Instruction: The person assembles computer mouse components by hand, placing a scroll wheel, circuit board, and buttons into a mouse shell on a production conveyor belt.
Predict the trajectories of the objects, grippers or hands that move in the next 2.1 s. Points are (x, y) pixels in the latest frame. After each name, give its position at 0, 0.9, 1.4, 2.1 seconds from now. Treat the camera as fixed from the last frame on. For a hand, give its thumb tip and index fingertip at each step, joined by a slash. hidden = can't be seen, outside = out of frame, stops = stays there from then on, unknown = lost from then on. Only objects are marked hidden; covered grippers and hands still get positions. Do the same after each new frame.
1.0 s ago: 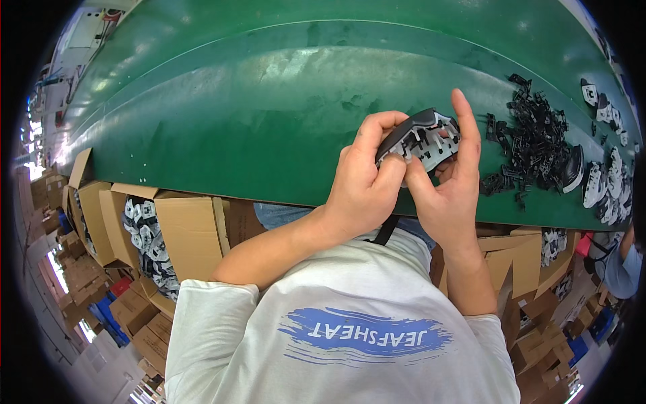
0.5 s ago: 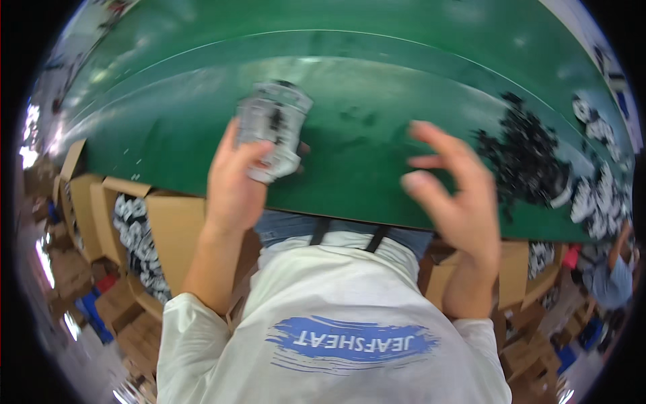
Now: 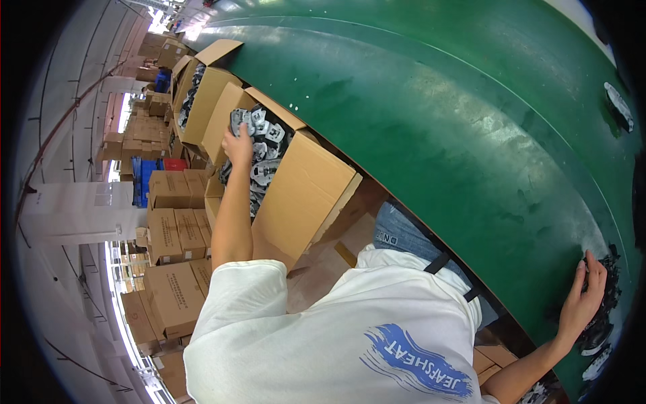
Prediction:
black and grey mouse shell: (241, 122) (269, 112) hidden hidden
black and grey mouse shell: (618, 107) (618, 107) (618, 107) (605, 89)
small black plastic button part: (585, 261) (572, 249) (563, 275) (558, 266)
left hand: (246, 123)/(229, 122) (261, 122)/(248, 111) (274, 107)/(270, 102) (601, 77)/(580, 52)
right hand: (585, 268)/(591, 255) (574, 257)/(579, 243) (563, 282)/(570, 275) (557, 274)/(563, 273)

